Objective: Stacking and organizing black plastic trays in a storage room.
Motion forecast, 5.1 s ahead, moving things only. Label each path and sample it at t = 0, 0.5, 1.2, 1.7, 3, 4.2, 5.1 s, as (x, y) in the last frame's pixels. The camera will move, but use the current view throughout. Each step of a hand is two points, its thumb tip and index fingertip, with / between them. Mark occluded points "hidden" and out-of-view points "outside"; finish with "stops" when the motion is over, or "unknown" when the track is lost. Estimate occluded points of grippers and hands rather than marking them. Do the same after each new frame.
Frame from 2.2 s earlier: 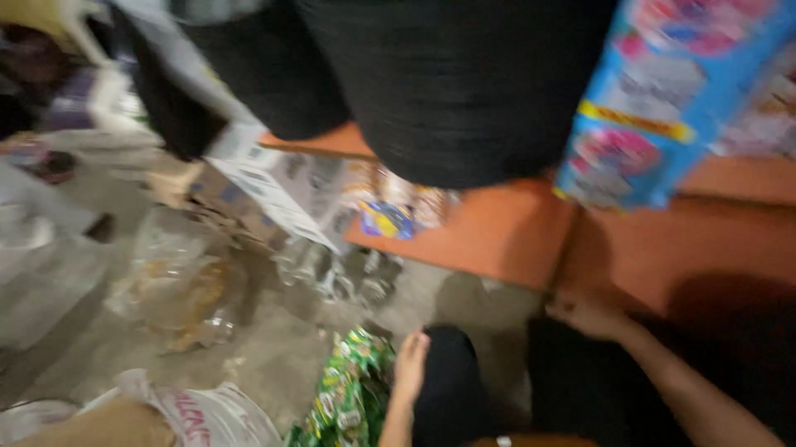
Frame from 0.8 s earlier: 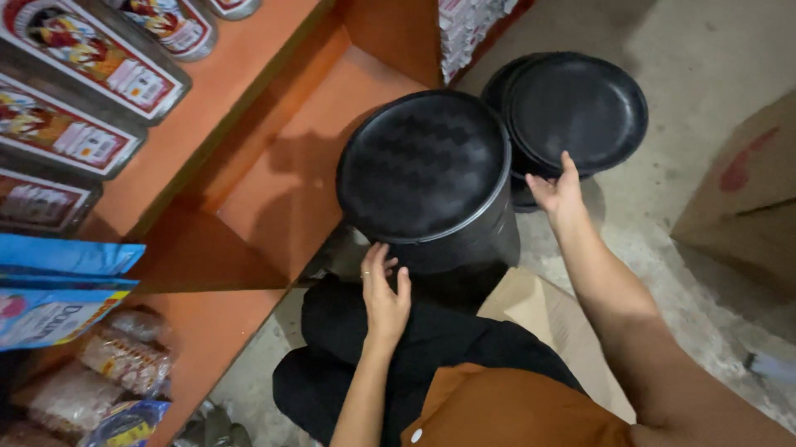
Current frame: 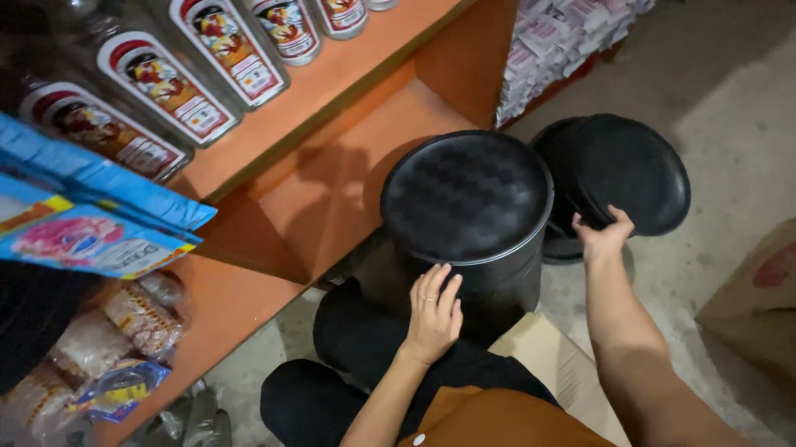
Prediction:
small stack of black plastic trays: (626, 176) (677, 141) outside (315, 437) outside stops
left hand: (457, 301)/(458, 276) (438, 309)/(425, 282) outside outside outside outside outside
right hand: (611, 205)/(602, 197) (691, 237)/(685, 203) (358, 439)/(343, 407) (334, 409)/(318, 385) outside outside outside

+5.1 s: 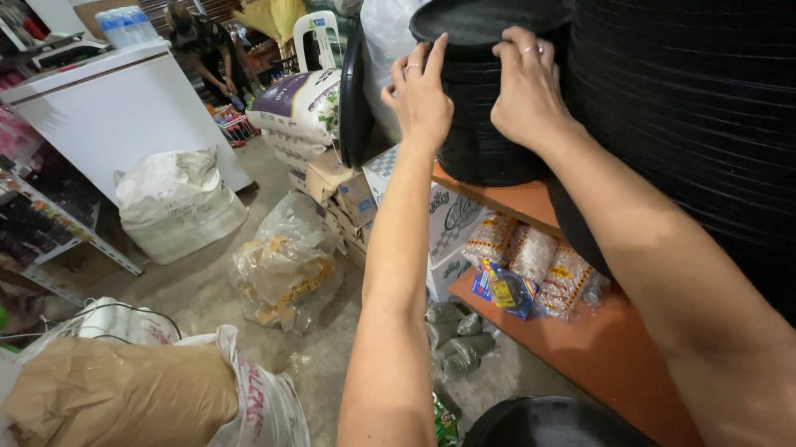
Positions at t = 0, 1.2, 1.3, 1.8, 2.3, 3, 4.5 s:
left hand: (430, 94)/(443, 34) (437, 93)/(427, 34) (438, 86)/(420, 29) (462, 74)/(472, 46) (463, 75)/(465, 59) (467, 46)/(455, 20) (467, 75)/(465, 70)
right hand: (513, 91)/(500, 54) (512, 54)/(507, 32) (506, 33)/(508, 26) (513, 20)/(521, 31) (526, 49)/(523, 47) (542, 15)/(538, 6) (506, 57)/(511, 53)

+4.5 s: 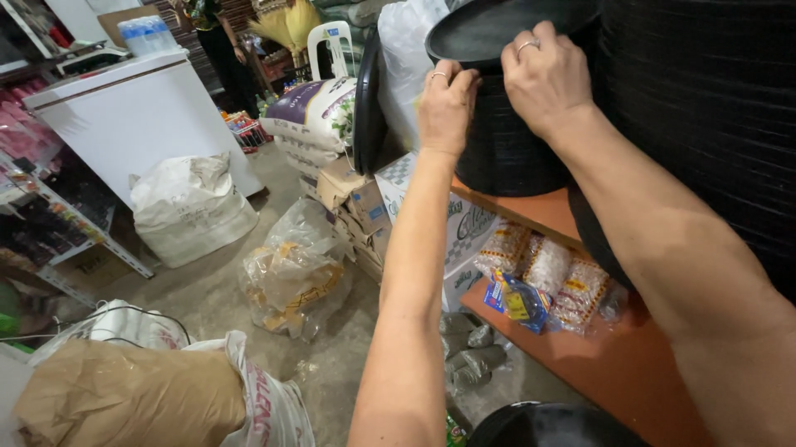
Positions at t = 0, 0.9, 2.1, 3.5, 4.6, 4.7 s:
small stack of black plastic trays: (553, 430) (553, 430) outside outside stops
round black plastic tray: hidden hidden outside (433, 48) (501, 14) (500, 16)
left hand: (476, 80)/(475, 75) (473, 73)/(468, 69) outside (348, 110)/(337, 102) (446, 85)/(448, 38) (446, 89)/(447, 40)
right hand: (517, 61)/(523, 57) (528, 71)/(528, 65) outside (496, 120)/(478, 98) (535, 37)/(540, 39) (539, 39)/(545, 44)

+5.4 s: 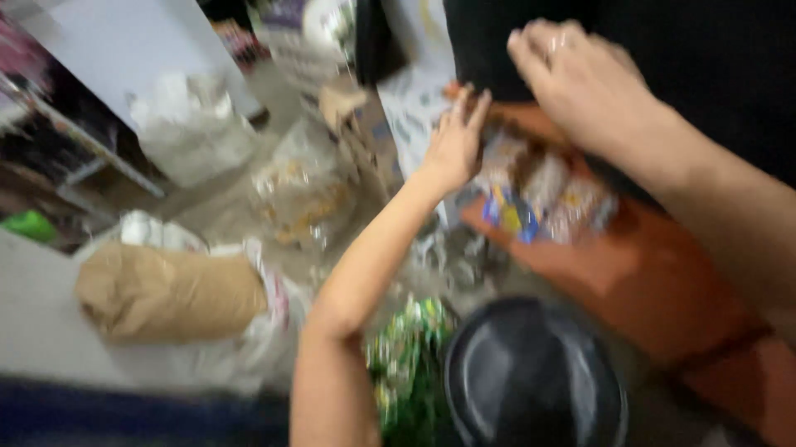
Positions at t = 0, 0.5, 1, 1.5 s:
round black plastic tray: (535, 376) (543, 403) (547, 410) (487, 275)
left hand: (473, 149)/(486, 93) (461, 403)/(444, 365) (455, 396)/(446, 364) (382, 291)/(374, 264)
right hand: (549, 79)/(533, 36) outside outside (601, 349)/(572, 329)

